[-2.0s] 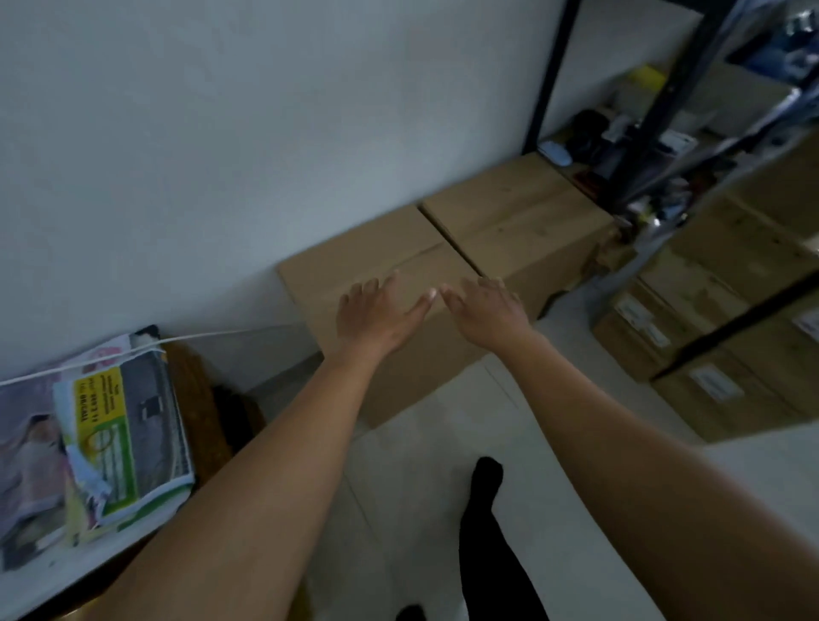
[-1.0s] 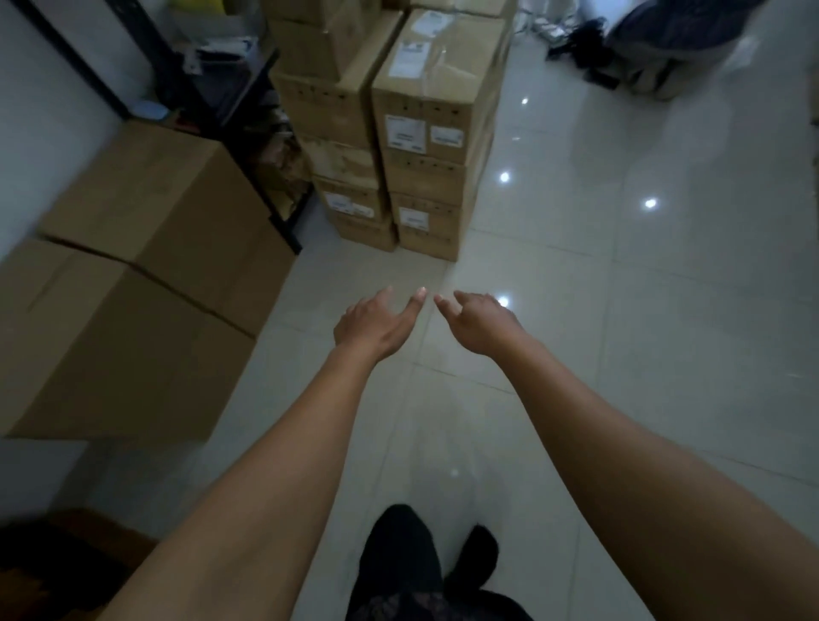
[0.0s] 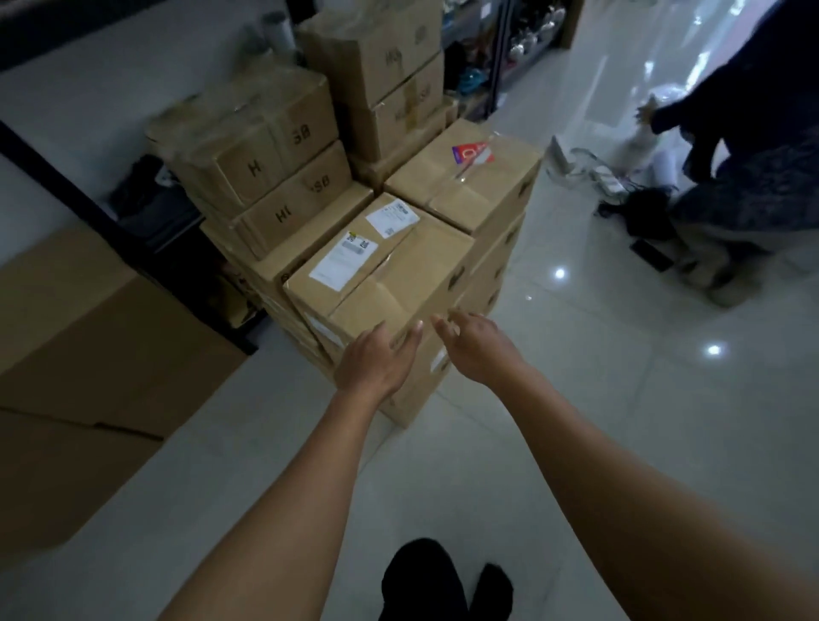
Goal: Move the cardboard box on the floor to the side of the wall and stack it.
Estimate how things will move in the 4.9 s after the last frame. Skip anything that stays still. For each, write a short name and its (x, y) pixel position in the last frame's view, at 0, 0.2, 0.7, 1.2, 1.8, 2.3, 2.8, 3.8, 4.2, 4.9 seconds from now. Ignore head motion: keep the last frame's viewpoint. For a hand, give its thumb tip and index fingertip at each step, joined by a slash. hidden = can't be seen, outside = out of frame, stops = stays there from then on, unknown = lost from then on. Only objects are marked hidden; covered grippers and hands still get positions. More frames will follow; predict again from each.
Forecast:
cardboard box with white shipping labels: (381, 275) (381, 275) (381, 275) (383, 279) (340, 292) (172, 381) outside outside (6, 246) outside
left hand: (421, 323)/(389, 324) (407, 278)/(384, 299) (372, 264)/(331, 279) (352, 293)/(330, 331) (292, 319)/(270, 369) (34, 451)/(5, 506) outside outside outside outside
right hand: (433, 316)/(448, 311) (422, 268)/(434, 264) (420, 227)/(425, 220) (420, 225)/(430, 224) (379, 222)/(384, 208) (217, 287)/(237, 259) outside/(34, 244) outside (6, 183)/(32, 178) outside

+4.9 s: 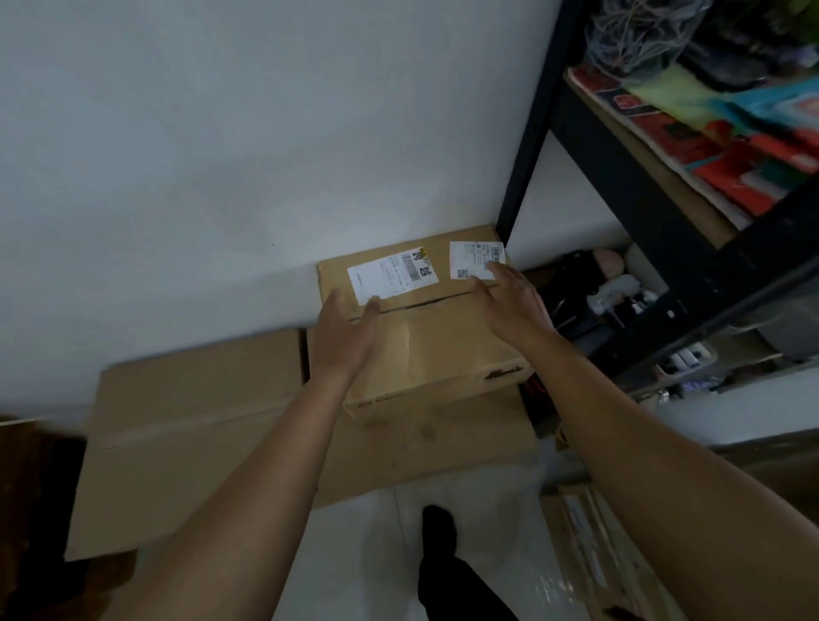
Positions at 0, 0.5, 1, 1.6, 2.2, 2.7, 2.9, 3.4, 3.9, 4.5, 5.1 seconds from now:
cardboard box with red D sticker: outside outside outside outside outside outside outside outside outside outside (178, 552)
left hand: (375, 296)/(336, 285) (399, 478)/(354, 413) outside outside outside outside outside outside unknown
right hand: (474, 277)/(490, 262) (475, 472)/(479, 443) outside outside outside outside outside outside outside outside (201, 602)/(266, 523)

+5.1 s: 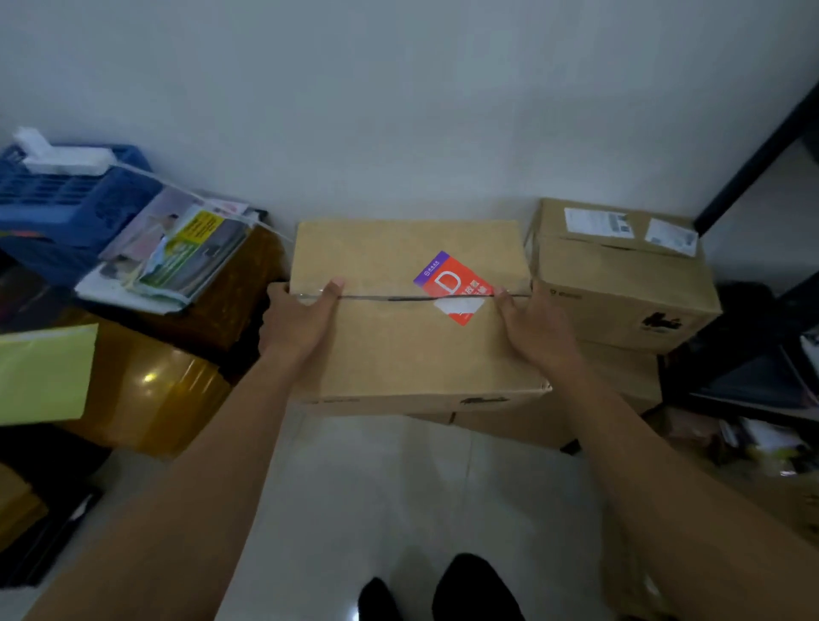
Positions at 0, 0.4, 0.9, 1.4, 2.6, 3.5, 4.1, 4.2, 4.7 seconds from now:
cardboard box with red D sticker: (416, 314) (435, 220) (458, 232) (457, 232) (453, 249) stops
left hand: (336, 276)/(292, 284) (384, 184)/(357, 194) (418, 199)/(401, 208) (424, 207)/(395, 194) (581, 531)/(567, 466) outside outside outside outside
right hand: (499, 285)/(519, 285) (502, 203)/(523, 211) (521, 227)/(537, 231) (503, 223)/(518, 222) (620, 607)/(637, 617) outside outside outside outside

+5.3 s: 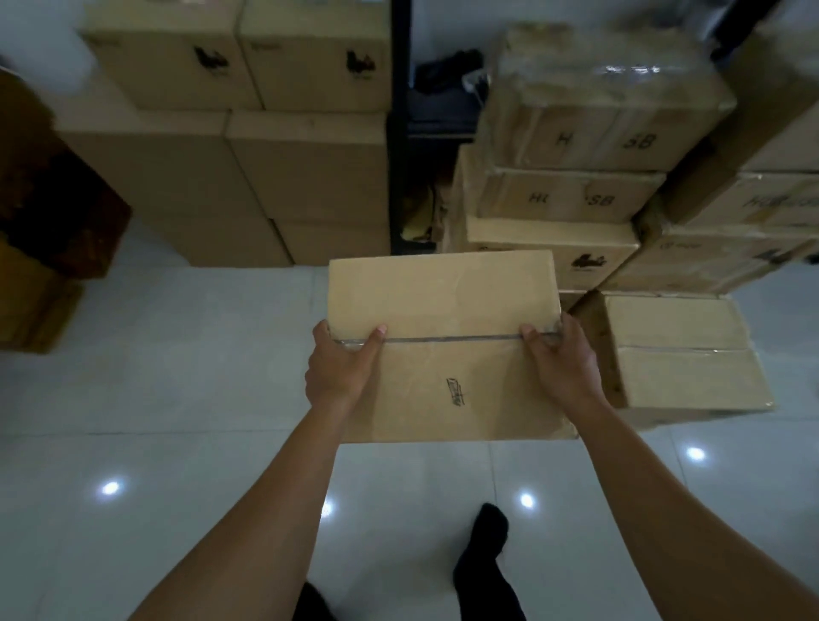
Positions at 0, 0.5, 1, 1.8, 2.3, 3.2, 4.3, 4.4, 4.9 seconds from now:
PICO cardboard box with black mark on top: (448, 346) (202, 264) (118, 98) outside outside outside (416, 27) stops
left hand: (383, 321)/(330, 318) (36, 226)/(3, 235) outside outside outside outside (244, 99)/(280, 102) (266, 132)/(302, 130) (428, 323)/(435, 283)
right hand: (526, 323)/(549, 316) (237, 210)/(283, 210) (131, 7)/(193, 29) outside outside outside (252, 119)/(302, 160) (274, 155)/(324, 199) (459, 378)/(501, 411)

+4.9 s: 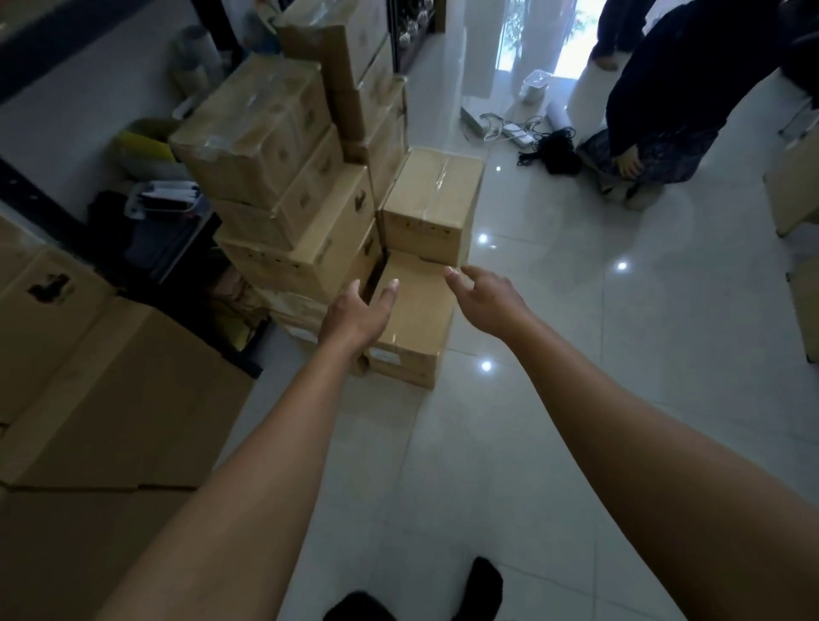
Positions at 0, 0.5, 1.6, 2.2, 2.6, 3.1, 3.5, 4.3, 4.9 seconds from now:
plain taped PICO cardboard box: (433, 205) (433, 205) (431, 197) (445, 165) (466, 183) (437, 330) (238, 400) outside outside
left hand: (398, 278)/(357, 277) (442, 187)/(409, 201) (418, 201)/(401, 228) (428, 167)/(412, 198) (459, 188)/(431, 232) (434, 383)/(408, 466) (152, 500)/(124, 597) outside outside
right hand: (444, 267)/(464, 264) (490, 177)/(500, 182) (441, 158)/(443, 156) (457, 122)/(457, 122) (479, 120)/(468, 119) (426, 220)/(398, 213) (219, 283)/(214, 266) outside outside

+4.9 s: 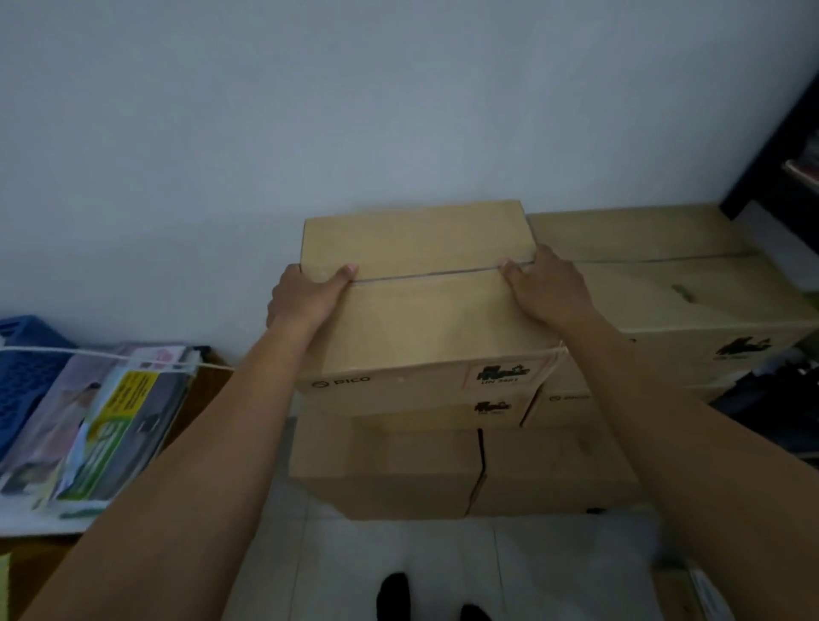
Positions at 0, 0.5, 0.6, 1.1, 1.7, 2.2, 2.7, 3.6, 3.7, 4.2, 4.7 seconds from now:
left hand: (352, 258)/(310, 269) (385, 257)/(346, 264) (384, 257)/(344, 258) (414, 278)/(380, 260) (471, 534)/(431, 471) outside unknown
right hand: (504, 256)/(528, 260) (496, 266)/(508, 258) (495, 265)/(509, 251) (471, 285)/(486, 269) (514, 540)/(514, 538) outside unknown

